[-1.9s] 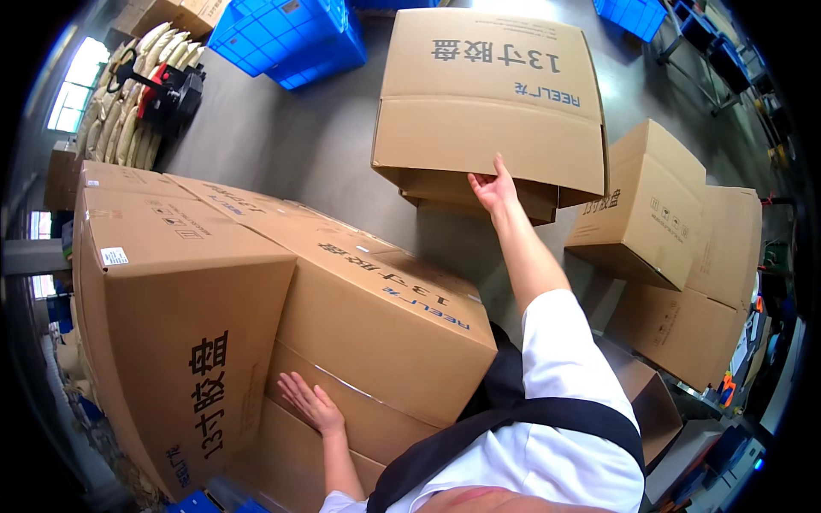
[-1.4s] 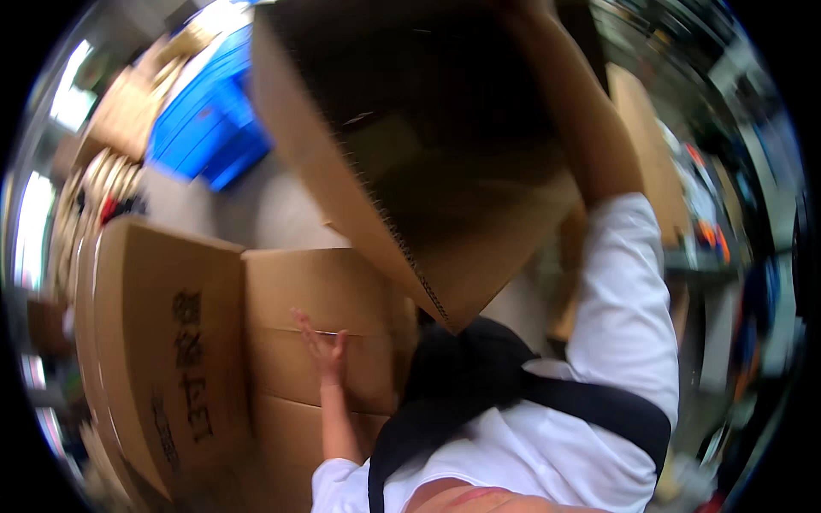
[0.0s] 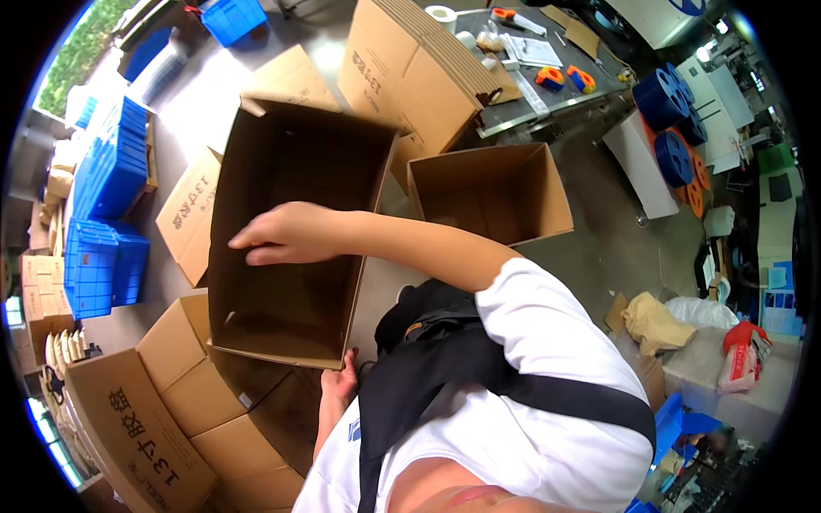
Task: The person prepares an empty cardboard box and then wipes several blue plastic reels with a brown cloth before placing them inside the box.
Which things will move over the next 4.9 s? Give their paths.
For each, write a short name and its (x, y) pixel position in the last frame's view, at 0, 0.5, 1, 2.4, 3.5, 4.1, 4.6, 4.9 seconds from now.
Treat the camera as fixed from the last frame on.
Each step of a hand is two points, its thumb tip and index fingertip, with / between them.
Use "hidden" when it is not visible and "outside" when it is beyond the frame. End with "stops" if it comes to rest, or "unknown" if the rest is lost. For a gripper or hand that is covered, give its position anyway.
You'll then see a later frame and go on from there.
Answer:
printed cardboard box with one open end: (298, 231) (316, 267) (381, 254) stops
open cardboard packing box: (488, 195) (488, 195) (513, 205) (608, 138) stops
stack of blue plastic reels: (673, 158) (673, 158) (673, 158) (673, 158) (669, 167) (706, 160) (705, 167) (706, 174)
left hand: (328, 357)/(344, 349) (348, 331)/(346, 337) (438, 269)/(407, 258) (681, 94)/(690, 111) (748, 161)/(749, 173) (767, 185)/(764, 195) (741, 136)/(737, 140) (663, 140)/(659, 137)
right hand: (255, 262)/(239, 249) (554, 259)/(552, 271) (539, 255)/(537, 254) (654, 222)/(649, 224) (646, 180)/(647, 183) (719, 171)/(716, 170) (729, 187)/(724, 188) (731, 197)/(726, 197)

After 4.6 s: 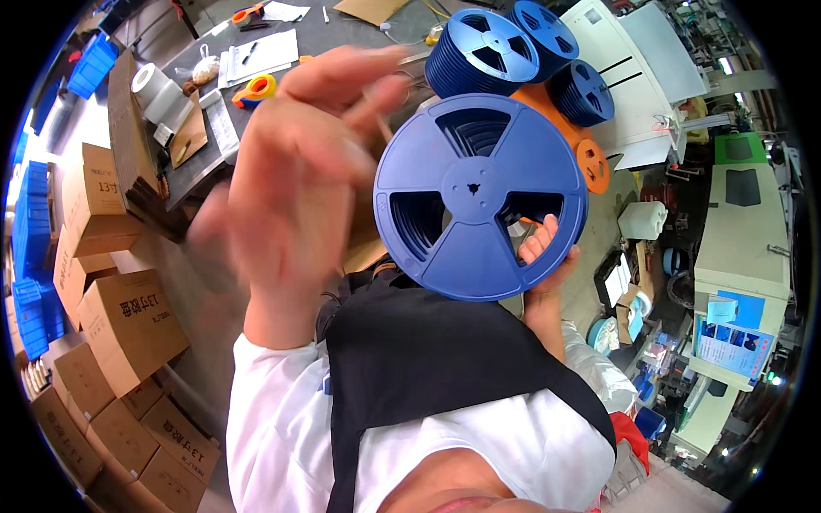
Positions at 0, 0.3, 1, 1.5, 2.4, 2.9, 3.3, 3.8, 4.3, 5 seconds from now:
brown cloth: hidden hidden (526, 149) (516, 141) (466, 149) (384, 168) (370, 201) (369, 243) (373, 261) (341, 260)
stack of blue plastic reels: (480, 195) (491, 209) (550, 236) (564, 243) (509, 214) (515, 186) (485, 195) (466, 218) (513, 209) (501, 249)
blue plastic reel: hidden hidden hidden hidden hidden (513, 180) (486, 188) (462, 204) (398, 175) (358, 188)
left hand: (206, 212)/(331, 181) (329, 167)/(330, 159) (476, 169)/(477, 165) (488, 159)/(486, 157) (436, 201)/(451, 186) (409, 226)/(438, 203) (403, 256)/(419, 232) (398, 283)/(413, 262) (355, 246)/(361, 237) (325, 242)/(331, 237)
right hand: (564, 241)/(554, 238) (577, 258)/(563, 255) (584, 289)/(573, 289) (593, 295)/(582, 293) (544, 251)/(533, 245) (600, 247)/(585, 243) (585, 219)/(572, 220) (561, 200)/(545, 205) (553, 212)/(530, 207) (550, 254)/(529, 251)

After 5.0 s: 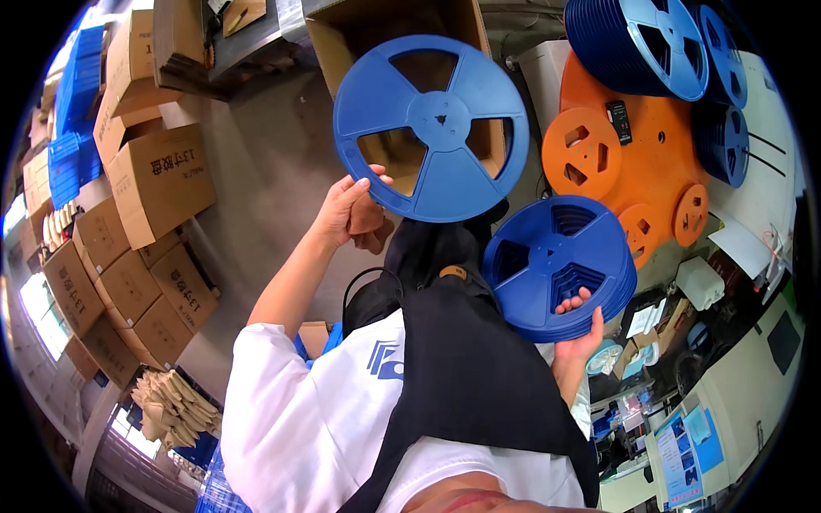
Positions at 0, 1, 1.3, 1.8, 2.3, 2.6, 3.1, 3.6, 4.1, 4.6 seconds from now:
brown cloth: (369, 226) (472, 144) (520, 202) (561, 214) (418, 172) (435, 196) (417, 201) (374, 233) (362, 228) (361, 228)
stack of blue plastic reels: (559, 268) (540, 237) (529, 250) (538, 253) (563, 237) (562, 230) (559, 228) (572, 254) (552, 249) (550, 242)
blue plastic reel: hidden (541, 235) (529, 250) (536, 250) (566, 228) (565, 221) (554, 217) (463, 141) (437, 138) (434, 142)
left hand: (369, 179)/(381, 170) (505, 179)/(515, 156) (555, 235)/(573, 224) (586, 261)/(605, 260) (447, 209)/(480, 191) (454, 247)/(482, 237) (444, 238)/(464, 225) (378, 197)/(389, 185) (363, 199)/(374, 187) (362, 200)/(372, 188)
right hand: (599, 309)/(583, 290) (609, 324)/(585, 320) (607, 329)/(579, 325) (609, 343)/(575, 336) (647, 316)/(621, 311) (658, 304)/(633, 300) (670, 285)/(635, 242) (609, 270)/(588, 257) (602, 266)/(577, 264) (603, 263)/(576, 261)

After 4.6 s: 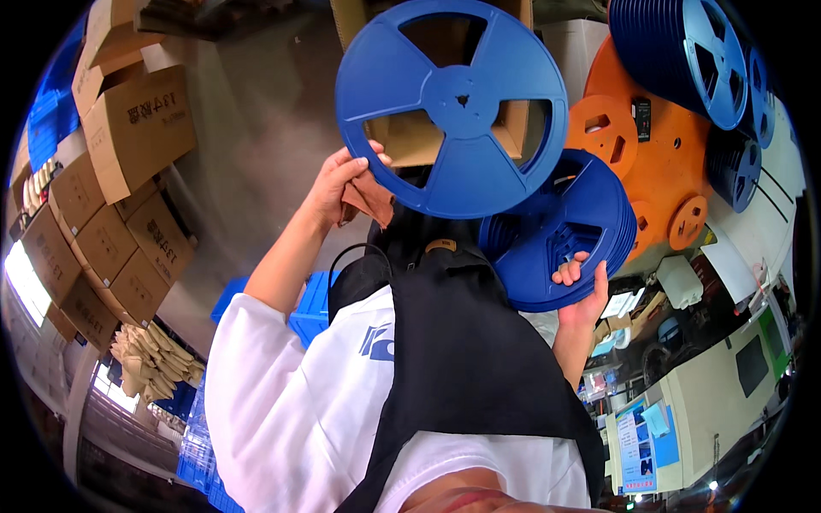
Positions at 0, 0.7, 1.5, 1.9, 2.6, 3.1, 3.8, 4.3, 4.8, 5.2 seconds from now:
brown cloth: (367, 199) (437, 105) (520, 213) (512, 206) (434, 164) (401, 225) (380, 217) (372, 202) (388, 149) (400, 114)
stack of blue plastic reels: (558, 231) (556, 204) (524, 238) (532, 244) (566, 204) (602, 229) (573, 242) (570, 233) (567, 211) (546, 199)
blue plastic reel: (455, 105) (437, 58) hidden hidden hidden hidden hidden hidden hidden hidden
blue plastic reel: hidden (553, 200) (525, 236) (533, 242) (569, 196) (495, 130) (466, 123) (436, 111) (421, 80) hidden
left hand: (366, 161)/(377, 146) (432, 86)/(426, 74) (493, 264)/(527, 261) (484, 252)/(525, 255) (432, 231)/(483, 204) (408, 177)/(422, 167) (363, 176)/(380, 168) (362, 157)/(373, 150) (428, 99)/(422, 103) (404, 102)/(397, 81)
right hand: (606, 264)/(581, 256) (631, 288)/(602, 277) (614, 310)/(587, 310) (616, 321)/(586, 317) (655, 302)/(629, 291) (640, 255)/(608, 226) (604, 269)/(581, 257) (621, 275)/(594, 264) (624, 270)/(591, 258) (634, 283)/(610, 278)

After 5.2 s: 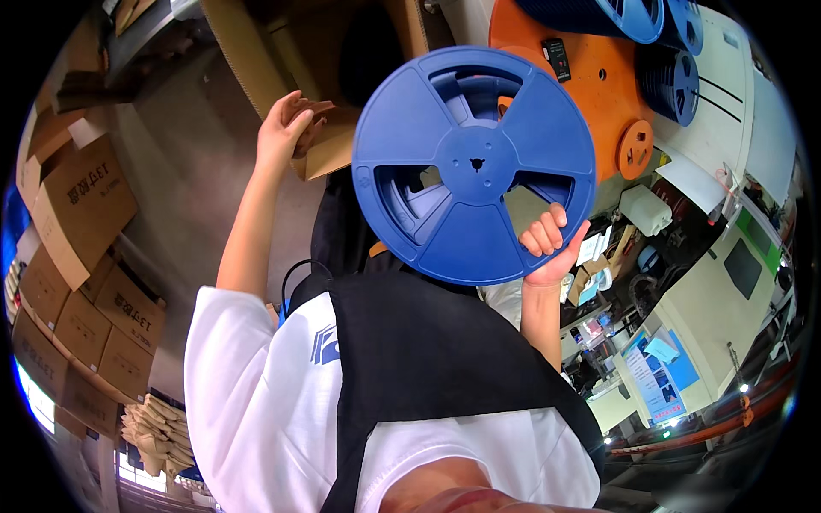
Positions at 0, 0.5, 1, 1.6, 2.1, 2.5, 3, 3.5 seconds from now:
brown cloth: (309, 124) (293, 158) (303, 179) (307, 225) (302, 182) (321, 127) (292, 151) (302, 158)
stack of blue plastic reels: (475, 165) (462, 155) (492, 162) (521, 183) (493, 185) (499, 174) (473, 154) (475, 161)
blue plastic reel: (475, 164) (464, 149) (476, 154) (367, 108) (301, 100) (333, 80) hidden hidden
blue plastic reel: hidden hidden hidden hidden hidden (485, 173) (478, 149) (477, 153)
left hand: (309, 112)/(299, 94) (336, 222)/(373, 192) (351, 213)/(369, 196) (280, 185)/(294, 170) (297, 148)/(303, 143) (322, 108)/(312, 95) (340, 178)/(381, 167) (350, 189)/(376, 175)
right hand: (592, 223)/(564, 226) (596, 206)/(570, 209) (610, 193)/(572, 177) (597, 197)/(562, 189) (520, 203)/(495, 209) (582, 212)/(547, 213) (595, 207)/(573, 212) (606, 211)/(568, 182)

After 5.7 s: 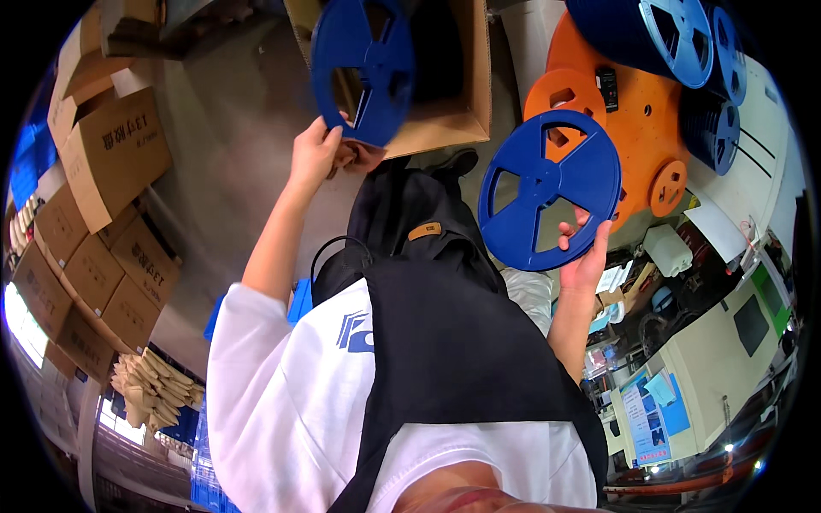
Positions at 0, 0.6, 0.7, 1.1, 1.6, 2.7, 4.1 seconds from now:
brown cloth: (357, 158) (362, 112) (347, 110) (371, 129) (482, 180) (349, 138) (344, 114)
blue plastic reel: (548, 190) (533, 158) (529, 156) (526, 149) (501, 156) (507, 152) (382, 42)
left hand: (340, 130)/(344, 124) (357, 90)/(352, 70) (340, 92)/(333, 69) (364, 131)/(362, 96) (466, 197)/(514, 186) (388, 172)/(408, 153) (386, 83)/(375, 87)
right hand: (612, 223)/(585, 220) (620, 235)/(597, 236) (618, 230)/(596, 235) (614, 221)/(595, 226) (600, 222)/(580, 237) (633, 193)/(594, 162) (547, 196)/(528, 189)

